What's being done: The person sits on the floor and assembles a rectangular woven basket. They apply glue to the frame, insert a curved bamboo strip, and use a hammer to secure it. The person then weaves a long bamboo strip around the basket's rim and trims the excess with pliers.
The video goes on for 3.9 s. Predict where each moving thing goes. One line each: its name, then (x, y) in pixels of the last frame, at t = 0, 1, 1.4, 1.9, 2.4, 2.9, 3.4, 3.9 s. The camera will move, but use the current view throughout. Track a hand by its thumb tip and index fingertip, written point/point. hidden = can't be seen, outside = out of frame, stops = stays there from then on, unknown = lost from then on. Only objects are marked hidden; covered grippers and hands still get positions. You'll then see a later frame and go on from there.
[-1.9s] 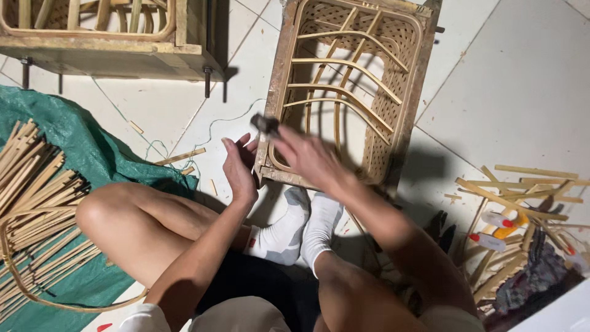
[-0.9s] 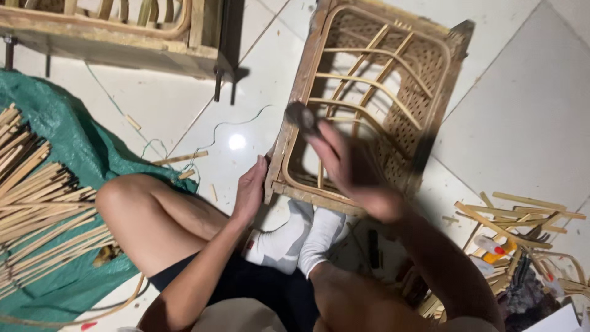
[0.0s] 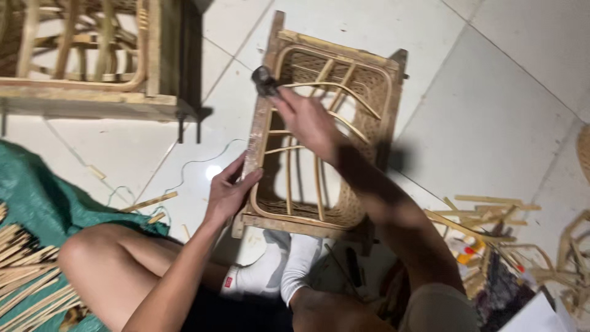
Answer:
hammer with dark handle: (271, 89) (390, 48) (371, 40) (429, 60) (422, 164) (405, 217) (364, 257) (302, 224)
left hand: (260, 174)/(248, 152) (278, 230)/(295, 213) (289, 237)/(289, 209) (289, 236)/(284, 210) (289, 238)/(286, 213) (254, 194)/(242, 166) (255, 202)/(246, 177) (243, 185)/(245, 171)
right hand: (280, 102)/(277, 96) (390, 58)/(378, 74) (369, 47)/(357, 56) (431, 69)/(415, 71) (417, 178)/(414, 164) (401, 234)/(396, 227) (364, 283)/(367, 266) (311, 244)/(302, 222)

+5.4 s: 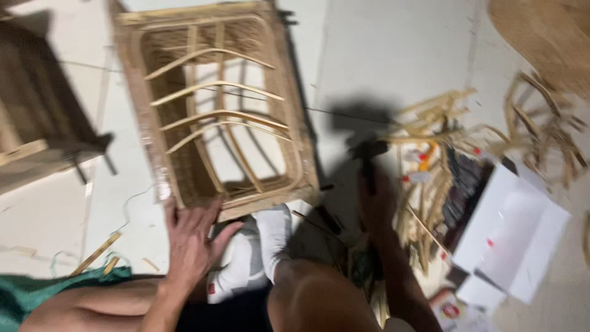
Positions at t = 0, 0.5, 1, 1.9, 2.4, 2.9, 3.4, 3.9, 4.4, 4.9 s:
hammer with dark handle: (369, 164) (346, 199) stops
small glue bottle with red nozzle: (415, 179) (415, 179) (421, 181) (370, 77) (250, 18) (228, 1) (222, 1) (274, 4) (364, 123) (362, 118)
left hand: (236, 227)/(218, 199) (233, 225)/(221, 196) (235, 224)/(222, 195) (235, 217)/(225, 192) (234, 214)/(219, 188) stops
right hand: (361, 174)/(372, 169) (342, 208)/(349, 197) (423, 187)/(424, 172) (381, 94)/(349, 62) (258, 31)/(248, 3) (238, 9)/outside (234, 3)/outside (275, 18)/outside (354, 118)/(365, 115) (423, 151)/(428, 153)

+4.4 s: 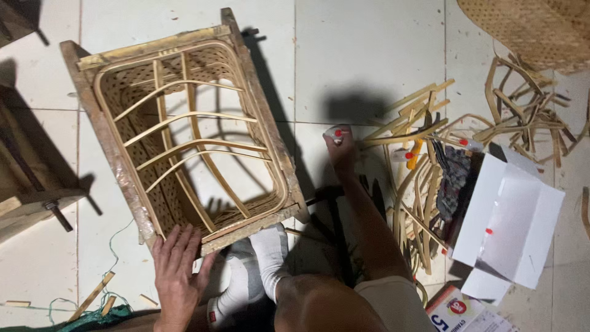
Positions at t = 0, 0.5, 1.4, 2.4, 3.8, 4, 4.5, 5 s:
small glue bottle with red nozzle: (402, 156) (400, 156) (223, 85) (152, 48) (206, 38) (234, 33) (236, 32) (273, 99)
left hand: (213, 252)/(197, 232) (212, 252)/(194, 232) (113, 150)/(76, 133) (112, 129)/(78, 121) (111, 128)/(75, 121) (112, 126)/(72, 118) (115, 128)/(76, 122) (112, 127)/(84, 121)
right hand: (325, 134)/(336, 129) (397, 156)/(403, 157) (225, 96)/(226, 75) (166, 54)/(151, 34) (220, 44)/(206, 25) (235, 34)/(233, 20) (246, 37)/(240, 23) (279, 105)/(268, 105)

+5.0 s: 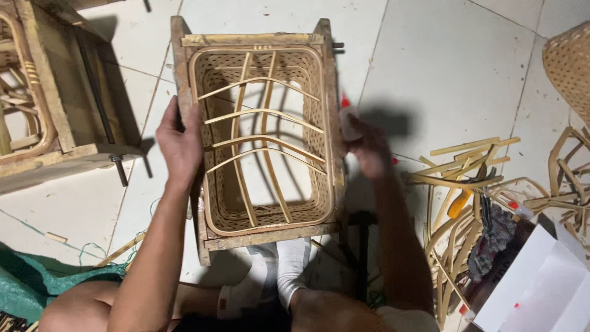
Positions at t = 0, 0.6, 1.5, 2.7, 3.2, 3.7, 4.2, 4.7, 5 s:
small glue bottle with red nozzle: (348, 120) (335, 122) (334, 157) (337, 197) (340, 232) (339, 237) (332, 235) (317, 243) (316, 245)
left hand: (197, 108)/(175, 96) (193, 153)/(187, 137) (190, 151)/(183, 139) (191, 150)/(187, 139) (192, 153)/(188, 141) (206, 214)/(188, 189) (214, 232)/(198, 210) stops
right hand: (355, 129)/(343, 125) (341, 117)/(331, 128) (339, 156)/(334, 165) (343, 195)/(337, 202) (344, 232)/(339, 241) (338, 249)/(347, 227) (338, 246)/(337, 228) (323, 254)/(321, 232) (321, 259)/(320, 235)

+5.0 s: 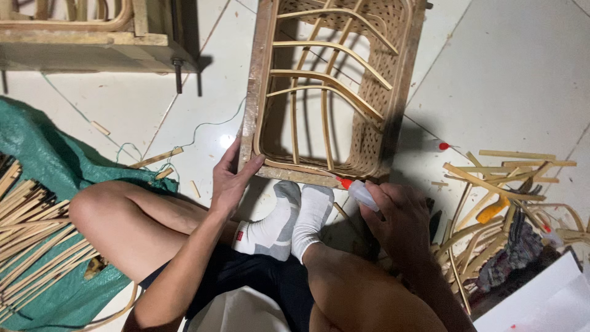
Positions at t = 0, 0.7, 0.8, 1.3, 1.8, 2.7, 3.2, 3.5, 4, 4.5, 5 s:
small glue bottle with red nozzle: (361, 195) (337, 188) (335, 187) (317, 184) (313, 182) (284, 105) (271, 106) (282, 72) (279, 72) (290, 34) (285, 33)
left hand: (261, 160)/(245, 136) (259, 159)/(246, 137) (259, 159)/(245, 137) (251, 155)/(244, 138) (240, 154)/(244, 141) (236, 152)/(242, 140) (234, 152)/(241, 140) (236, 152)/(241, 140) (236, 151)/(242, 139) (239, 152)/(242, 141) (245, 153)/(242, 139)
right hand: (362, 210)/(370, 185) (341, 202)/(343, 179) (338, 201)/(340, 177) (323, 196)/(324, 173) (317, 193)/(317, 173) (298, 98)/(282, 87) (288, 98)/(272, 92) (295, 56)/(280, 53) (290, 60)/(279, 52) (304, 21)/(289, 13) (304, 20)/(283, 9)

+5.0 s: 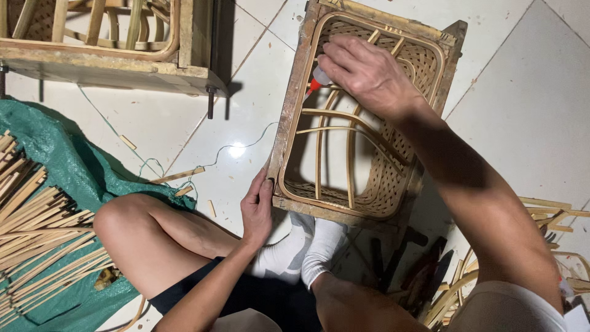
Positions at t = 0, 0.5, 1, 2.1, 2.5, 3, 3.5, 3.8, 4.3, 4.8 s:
small glue bottle with red nozzle: (321, 77) (327, 52) (341, 28) outside outside outside (399, 18) (392, 13) (425, 23) (479, 56)
right hand: (341, 66)/(322, 56) (345, 38)/(328, 30) (365, 14)/(346, 7) outside outside outside (409, 31)/(414, 7) (404, 30)/(407, 0) (436, 36)/(437, 11) (471, 66)/(490, 46)

